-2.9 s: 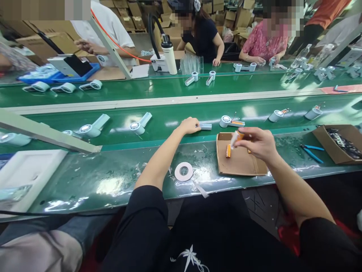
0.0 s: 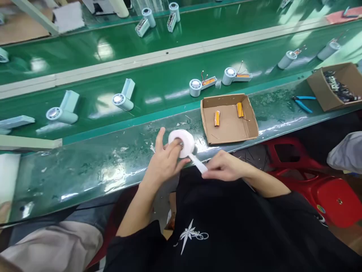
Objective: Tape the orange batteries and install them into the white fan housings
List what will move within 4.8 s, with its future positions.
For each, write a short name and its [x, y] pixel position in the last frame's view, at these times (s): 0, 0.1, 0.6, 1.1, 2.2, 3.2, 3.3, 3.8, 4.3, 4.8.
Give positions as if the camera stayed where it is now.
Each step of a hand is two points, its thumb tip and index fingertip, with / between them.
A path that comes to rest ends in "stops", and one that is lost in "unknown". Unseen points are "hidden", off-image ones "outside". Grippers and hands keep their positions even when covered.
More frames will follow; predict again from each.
white tape roll: [182, 143] [174, 142] [195, 144] [204, 153] [181, 143] [181, 143] [181, 143] [181, 143] [181, 143] [178, 145]
orange battery: [217, 119] [217, 119] [218, 118] [222, 149] [246, 118] [171, 83] [171, 84] [177, 87] [183, 89] [196, 89]
white fan housing: [124, 97] [124, 97] [124, 97] [124, 97] [124, 97] [155, 89] [156, 90] [160, 87] [177, 90] [183, 87]
left hand: [185, 156]/[184, 150] [178, 154]/[180, 148] [190, 154]/[200, 148] [195, 162]/[208, 159] [164, 115]/[159, 107] [171, 88]/[172, 91] [172, 88]/[173, 89] [170, 83]/[174, 84] [182, 79]/[179, 78] [178, 156]/[183, 150]
right hand: [201, 179]/[212, 181] [211, 184]/[215, 182] [214, 120]/[210, 118] [218, 143]/[210, 141] [242, 125]/[261, 107] [175, 90]/[170, 84] [178, 91]/[173, 86] [178, 99]/[176, 95] [187, 93]/[189, 92] [223, 140]/[220, 138]

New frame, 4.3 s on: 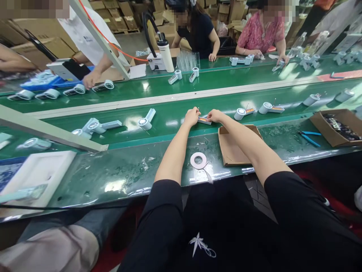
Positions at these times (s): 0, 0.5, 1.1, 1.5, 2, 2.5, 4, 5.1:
white tape roll: [198, 160] [195, 162] [195, 158] [200, 156] [211, 162] [225, 169] [189, 157] [189, 157]
orange battery: [204, 119] [222, 116] stops
orange battery: [250, 137] [250, 137] [249, 137] [248, 137] [242, 148] [239, 166] [223, 121] [192, 124]
white fan housing: [201, 119] [215, 115] stops
white fan housing: [147, 120] [147, 120] [147, 120] [147, 120] [147, 120] [147, 120] [185, 124] [186, 120]
left hand: [203, 112]/[200, 111] [193, 172]/[198, 168] [193, 167]/[196, 164] [197, 166]/[200, 162] [205, 170]/[214, 166] [216, 176]/[227, 174] [185, 128]/[185, 129] [188, 116]/[191, 117]
right hand: [205, 122]/[206, 121] [236, 160]/[233, 159] [243, 148]/[237, 144] [251, 140]/[246, 139] [244, 137]/[237, 134] [232, 158]/[230, 160] [218, 126]/[219, 109] [192, 126]/[191, 125]

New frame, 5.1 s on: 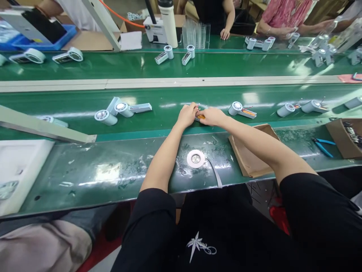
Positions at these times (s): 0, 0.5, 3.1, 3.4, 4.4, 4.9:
small cardboard tray: [255, 153] [262, 153] [154, 210] [153, 216] stops
orange battery: [201, 117] [211, 119] hidden hidden hidden hidden
white fan housing: [197, 115] [205, 117] hidden hidden hidden hidden
handful of orange batteries: hidden hidden hidden hidden [187, 228] [182, 217]
left hand: [197, 107]/[199, 109] [201, 120]/[201, 111] unknown
right hand: [201, 120]/[198, 118] [231, 145]/[228, 133] [170, 212]/[166, 211] [176, 225]/[176, 229] [192, 229]/[191, 229] [187, 218]/[188, 218]

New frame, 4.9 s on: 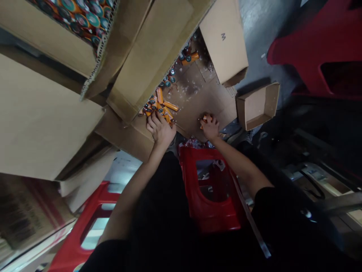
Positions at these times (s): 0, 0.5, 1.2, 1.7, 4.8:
handful of orange batteries: [206, 119] [210, 123] [260, 122] [257, 103] [209, 111]
left hand: [171, 124]/[156, 113] [171, 124]/[157, 113] [171, 125]/[157, 113] [171, 125]/[158, 112] [163, 123]/[156, 113]
right hand: [201, 127]/[198, 122] [204, 127]/[206, 122] [264, 114]/[263, 102] [244, 108]/[245, 106] [157, 107]/[152, 112]

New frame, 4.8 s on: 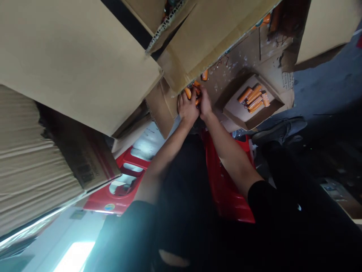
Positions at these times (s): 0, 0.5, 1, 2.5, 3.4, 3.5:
handful of orange batteries: [193, 92] [218, 101] [254, 104] hidden hidden hidden
left hand: [197, 102]/[192, 89] [217, 113]/[219, 102] [210, 104]/[210, 95] [218, 101]/[215, 96] [190, 96]/[193, 97] [184, 89]/[190, 90]
right hand: [197, 83]/[188, 88] [230, 100]/[217, 91] [241, 108]/[249, 95] outside/[191, 29] [166, 83]/[172, 90] [170, 90]/[174, 88]

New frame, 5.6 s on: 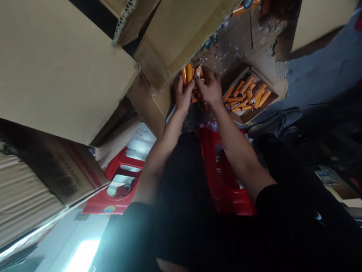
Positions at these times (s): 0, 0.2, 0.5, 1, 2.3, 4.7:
handful of orange batteries: [191, 77] [192, 76] [194, 75] [250, 101] [248, 97] hidden
handful of orange batteries: hidden hidden hidden hidden [207, 42] [202, 52]
right hand: [194, 74]/[198, 68] [194, 74]/[195, 70] [198, 80]/[195, 75] [260, 109]/[256, 98] [236, 127]/[237, 125] [207, 43]/[218, 36]

